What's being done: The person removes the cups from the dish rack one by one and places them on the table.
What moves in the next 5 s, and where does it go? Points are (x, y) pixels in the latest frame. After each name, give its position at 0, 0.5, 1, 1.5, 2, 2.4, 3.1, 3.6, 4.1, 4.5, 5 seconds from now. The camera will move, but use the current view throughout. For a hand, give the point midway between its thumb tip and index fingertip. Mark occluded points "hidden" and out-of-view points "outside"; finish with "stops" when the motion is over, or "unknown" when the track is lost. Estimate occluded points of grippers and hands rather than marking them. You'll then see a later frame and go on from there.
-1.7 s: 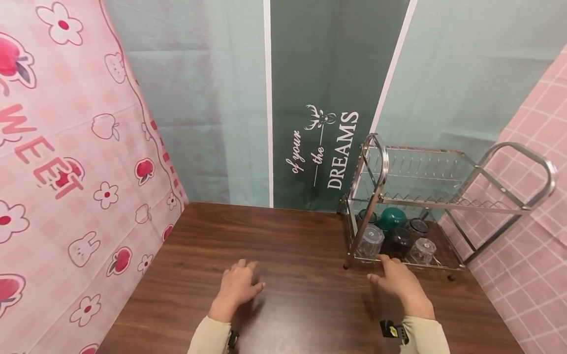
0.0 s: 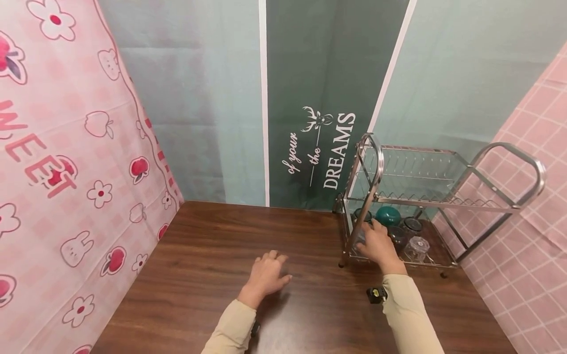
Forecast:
clear faceted cup: (361, 239) (361, 239) (361, 237) (363, 233) (363, 234) (364, 239) (365, 252) (363, 259) (354, 263) (348, 263) (339, 265)
left hand: (294, 270) (299, 273) (298, 272) (301, 257) (303, 258) (311, 264) (318, 263) (327, 264) (334, 266) (332, 263) (330, 262)
right hand: (367, 235) (368, 236) (367, 234) (370, 229) (372, 227) (375, 229) (377, 241) (376, 248) (372, 253) (366, 256) (359, 261)

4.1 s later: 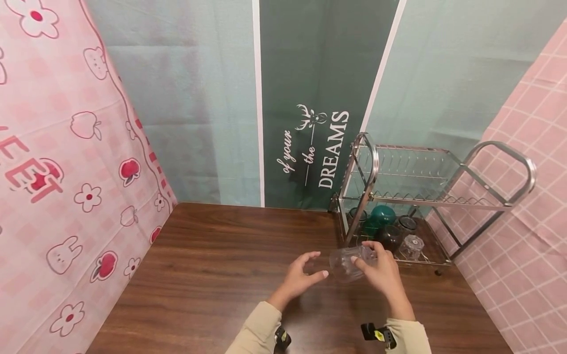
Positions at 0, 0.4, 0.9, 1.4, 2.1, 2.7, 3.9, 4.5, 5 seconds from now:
clear faceted cup: (350, 264) (344, 264) (335, 266) (330, 264) (321, 257) (317, 250) (317, 236) (318, 232) (316, 231)
left hand: (330, 266) (328, 263) (326, 262) (323, 260) (316, 255) (317, 247) (323, 234) (326, 228) (326, 227)
right hand: (367, 253) (362, 255) (355, 261) (356, 258) (355, 262) (358, 254) (362, 234) (357, 222) (357, 218)

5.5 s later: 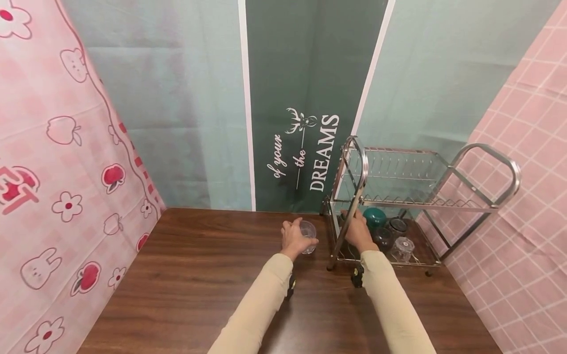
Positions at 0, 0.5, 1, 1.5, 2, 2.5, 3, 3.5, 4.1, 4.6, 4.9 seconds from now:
smoky gray cup: (346, 221) (345, 221) (345, 221) (346, 217) (349, 220) (355, 225) (357, 233) (358, 245) (351, 261) (341, 266) (333, 266)
left hand: (316, 232) (317, 235) (316, 234) (316, 231) (313, 236) (311, 245) (309, 254) (309, 267) (321, 275) (326, 270) (325, 265)
right hand: (350, 221) (349, 222) (348, 221) (351, 214) (355, 214) (359, 221) (362, 231) (362, 244) (358, 259) (354, 259) (352, 259)

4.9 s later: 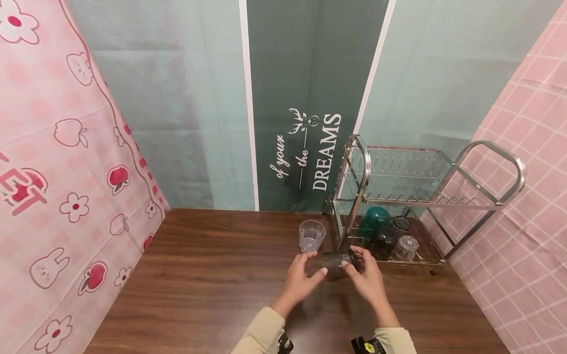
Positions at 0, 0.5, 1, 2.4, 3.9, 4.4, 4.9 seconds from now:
smoky gray cup: (336, 265) (328, 262) (323, 261) (297, 250) (285, 238) (288, 235) (289, 236)
left hand: (328, 264) (322, 256) (316, 254) (296, 244) (294, 236) (299, 234) (299, 236)
right hand: (355, 258) (349, 258) (344, 257) (350, 258) (377, 237) (381, 232) (382, 234)

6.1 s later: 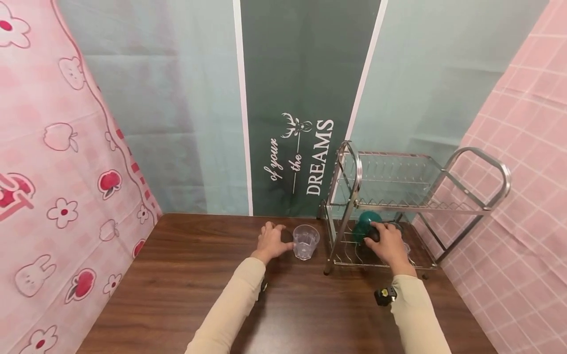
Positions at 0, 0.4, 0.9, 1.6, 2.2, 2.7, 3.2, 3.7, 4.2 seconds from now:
tall dark brown cup: (371, 241) (369, 238) (368, 238) (363, 250) (352, 264) (344, 267) (336, 268) (329, 268) (323, 266)
left hand: (294, 238) (293, 234) (291, 239) (291, 251) (297, 260) (304, 267) (308, 267) (311, 268) (307, 262)
right hand: (377, 232) (376, 229) (373, 229) (368, 244) (358, 253) (351, 256) (346, 257) stops

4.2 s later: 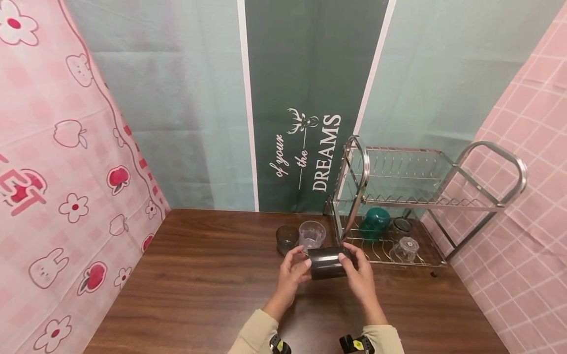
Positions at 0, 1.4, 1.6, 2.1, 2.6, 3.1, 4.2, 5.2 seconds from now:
tall dark brown cup: (329, 263) (316, 263) (312, 262) (296, 258) (285, 255) (273, 254) (265, 246) (265, 239)
left hand: (312, 258) (306, 258) (302, 257) (292, 253) (285, 248) (277, 248) (273, 242) (274, 235)
right hand: (350, 252) (340, 259) (344, 261) (349, 264) (355, 261) (360, 255) (367, 243) (376, 223)

